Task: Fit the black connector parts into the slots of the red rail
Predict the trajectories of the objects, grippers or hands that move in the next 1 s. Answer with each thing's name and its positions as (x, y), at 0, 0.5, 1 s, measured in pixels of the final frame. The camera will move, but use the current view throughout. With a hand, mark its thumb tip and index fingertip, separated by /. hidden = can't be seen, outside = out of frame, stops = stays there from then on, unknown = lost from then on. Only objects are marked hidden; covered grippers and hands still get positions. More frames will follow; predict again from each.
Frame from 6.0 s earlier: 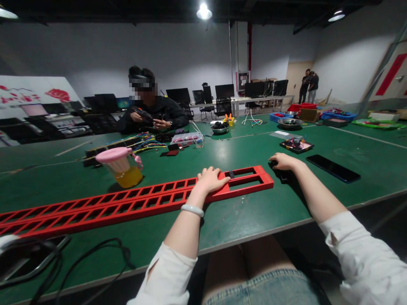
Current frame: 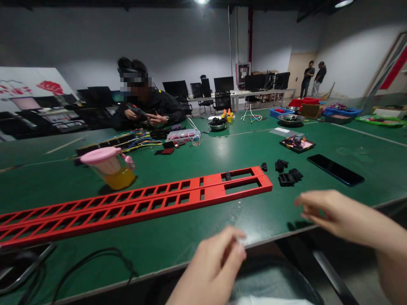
left hand: (242, 247)/(247, 245) (219, 170)/(215, 170) (227, 172)/(227, 168)
right hand: (305, 215)/(299, 215) (270, 169)/(263, 164) (251, 161)/(250, 154)

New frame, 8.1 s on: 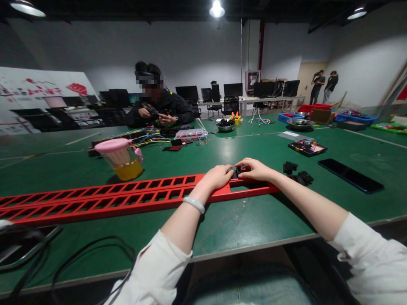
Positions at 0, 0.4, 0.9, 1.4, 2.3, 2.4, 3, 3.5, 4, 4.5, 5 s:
small black connector: hidden hidden hidden hidden hidden hidden (287, 167) (287, 167) (284, 164) (282, 163) (280, 162)
right hand: (240, 176)/(235, 168) (240, 177)/(234, 168) (240, 178)/(234, 169) (240, 178)/(234, 170) (239, 176)/(235, 175) (238, 177)/(235, 175) (286, 149)/(290, 154) (288, 169)/(281, 157) (286, 171)/(283, 164) (285, 170)/(281, 163) (280, 169)/(275, 160)

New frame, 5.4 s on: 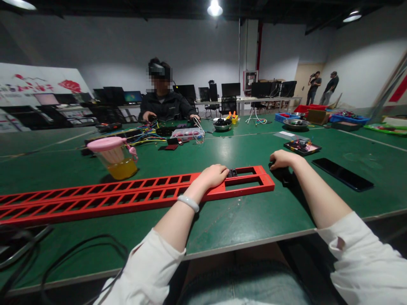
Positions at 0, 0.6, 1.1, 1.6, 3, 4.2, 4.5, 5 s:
small black connector: (272, 164) (259, 155) (241, 169) (240, 170) stops
right hand: (272, 170)/(271, 164) (258, 162)/(255, 152) (244, 174)/(237, 165) (242, 177)/(236, 168) (242, 177)/(236, 170) (284, 167)/(274, 158) (285, 169)/(276, 162) (283, 169)/(277, 162)

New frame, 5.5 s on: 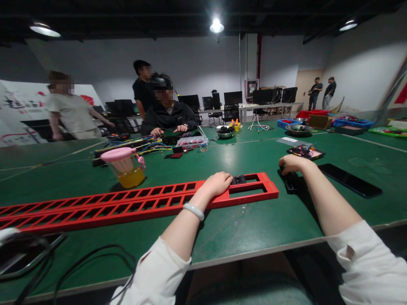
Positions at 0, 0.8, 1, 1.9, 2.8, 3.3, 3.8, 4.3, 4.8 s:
small black connector: (282, 169) (280, 169) (280, 168) (279, 168) (260, 158) (250, 170) (248, 175) stops
right hand: (285, 174)/(280, 168) (282, 174)/(278, 169) (282, 175)/(278, 169) (280, 174)/(277, 169) (258, 164)/(257, 156) (249, 175)/(245, 167) (249, 180)/(243, 173) stops

